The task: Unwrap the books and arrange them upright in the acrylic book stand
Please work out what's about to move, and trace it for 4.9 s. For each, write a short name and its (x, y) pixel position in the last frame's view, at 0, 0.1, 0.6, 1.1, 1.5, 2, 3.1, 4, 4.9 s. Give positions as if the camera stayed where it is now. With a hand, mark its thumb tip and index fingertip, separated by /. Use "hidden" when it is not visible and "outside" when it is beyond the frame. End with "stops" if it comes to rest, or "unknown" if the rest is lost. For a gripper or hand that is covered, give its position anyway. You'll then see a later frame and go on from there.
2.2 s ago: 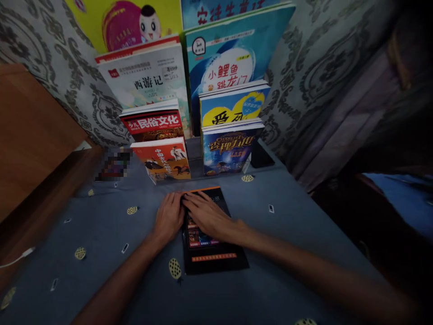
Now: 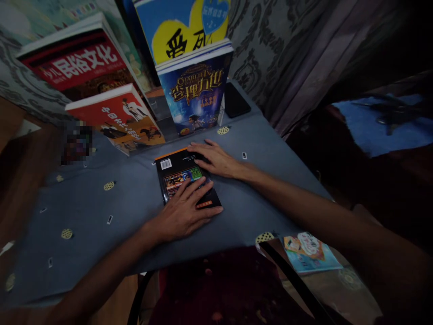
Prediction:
left hand: (205, 217)/(221, 209) (201, 219)/(216, 211) (165, 227)/(176, 220) (163, 227)/(172, 219) (170, 236)/(175, 217) (169, 235)/(175, 215) (189, 167)/(195, 158) (190, 165)/(202, 152) (188, 152)/(197, 143)
right hand: (196, 160)/(185, 151) (196, 161)/(185, 151) (189, 172)/(177, 164) (186, 245)/(170, 211) (211, 225)/(200, 196) (215, 233)/(204, 206) (195, 180)/(187, 162) (199, 181)/(190, 157) (192, 168)/(187, 145)

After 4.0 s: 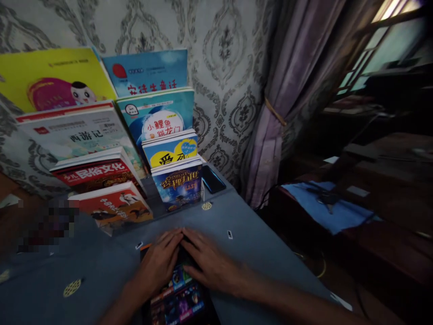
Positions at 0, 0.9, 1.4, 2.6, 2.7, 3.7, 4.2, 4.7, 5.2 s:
left hand: (175, 249)/(187, 234) (173, 232)/(183, 221) (173, 234)/(184, 222) (174, 240)/(188, 231) (175, 243)/(188, 232) (179, 262)/(188, 248) (185, 280)/(194, 263) (190, 305)/(200, 281) outside/(205, 316)
right hand: (185, 272)/(175, 239) (178, 253)/(173, 224) (183, 258)/(177, 231) (189, 280)/(181, 246) (190, 281)/(182, 248) (193, 290)/(182, 263) (203, 308)/(189, 283) outside/(193, 306) outside/(197, 322)

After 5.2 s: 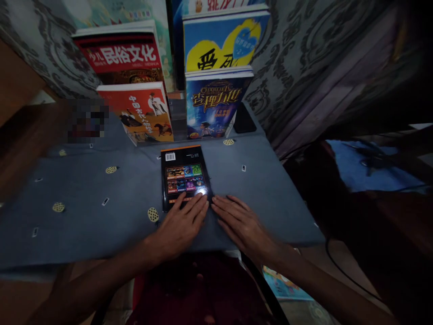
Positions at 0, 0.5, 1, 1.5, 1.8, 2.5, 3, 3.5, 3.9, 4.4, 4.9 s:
black and orange animal book with lion cover: (185, 176) (185, 176) (185, 176) (185, 176) (185, 176) (194, 199) (195, 210) (194, 214) (194, 163) (190, 175) (189, 174)
left hand: (201, 222)/(211, 206) (172, 232)/(179, 212) (166, 233)/(173, 223) (165, 231)/(174, 219) (165, 229)/(172, 218) (172, 232)/(183, 223) (170, 240)/(178, 229) (152, 228)/(160, 203) (167, 151)/(172, 155) (169, 152)/(173, 155) (167, 156)/(171, 162)
right hand: (221, 220)/(206, 205) (216, 216)/(201, 204) (167, 239)/(156, 213) (164, 196)/(155, 187) (167, 163)/(158, 158) (190, 183)/(183, 166) (195, 208)/(188, 182) (212, 202)/(193, 190) (217, 181)/(201, 166) (204, 173)/(199, 161) (200, 172)/(199, 161)

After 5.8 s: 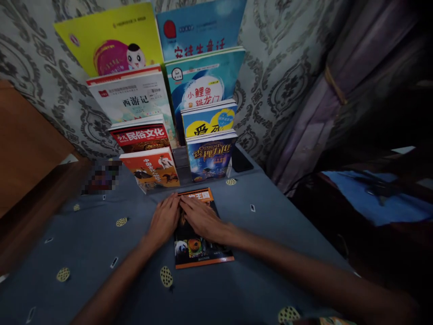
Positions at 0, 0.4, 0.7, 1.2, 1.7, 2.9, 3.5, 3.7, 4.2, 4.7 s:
left hand: (177, 207)/(181, 198) (178, 206)/(181, 197) (179, 205)/(181, 197) (203, 201)/(212, 194) (202, 199)/(212, 194) (205, 213)/(218, 211) (203, 225)/(220, 223) (200, 232)/(221, 228) (210, 245)/(228, 241) (208, 278)/(220, 258)
right hand: (186, 216)/(177, 203) (204, 203)/(199, 191) (205, 199)/(199, 189) (214, 211)/(207, 199) (213, 214)/(206, 201) (222, 229)/(211, 217) (230, 248)/(217, 234) (233, 254)/(218, 239) (240, 267)/(222, 252) (243, 270)/(223, 256)

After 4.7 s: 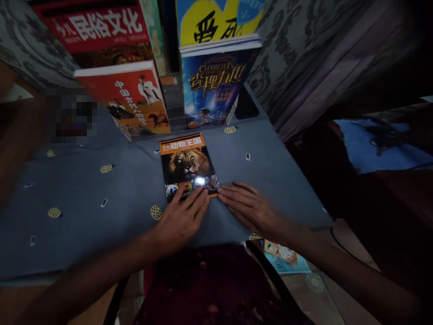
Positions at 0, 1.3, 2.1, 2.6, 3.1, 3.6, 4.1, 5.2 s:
left hand: (196, 213)/(209, 198) (167, 224)/(179, 206) (165, 155)/(170, 148) (164, 152)/(167, 144) (164, 152)/(167, 144) (164, 152)/(168, 144) (167, 149)/(165, 143) (161, 143)/(165, 138)
right hand: (230, 207)/(213, 197) (224, 217)/(210, 197) (200, 173)/(190, 162) (196, 147)/(190, 137) (197, 147)/(190, 137) (197, 147)/(191, 138) (197, 147)/(191, 138) (198, 137)/(194, 140)

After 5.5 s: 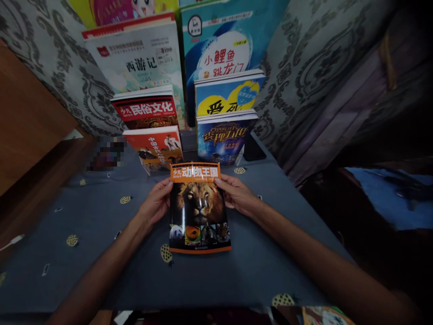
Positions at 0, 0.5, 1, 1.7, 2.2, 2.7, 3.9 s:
black and orange animal book with lion cover: (198, 206) (193, 168) (199, 209) stops
left hand: (177, 182)/(181, 177) (165, 160)/(174, 152) (170, 222)/(187, 219) (171, 228)/(190, 225) (172, 230)/(191, 222) (183, 200)/(191, 190) (200, 219)/(209, 212)
right hand: (212, 180)/(205, 182) (218, 156)/(207, 154) (226, 227)/(210, 220) (182, 202)/(173, 190) (210, 191)/(202, 179) (210, 193)/(202, 181) (222, 225)/(208, 210)

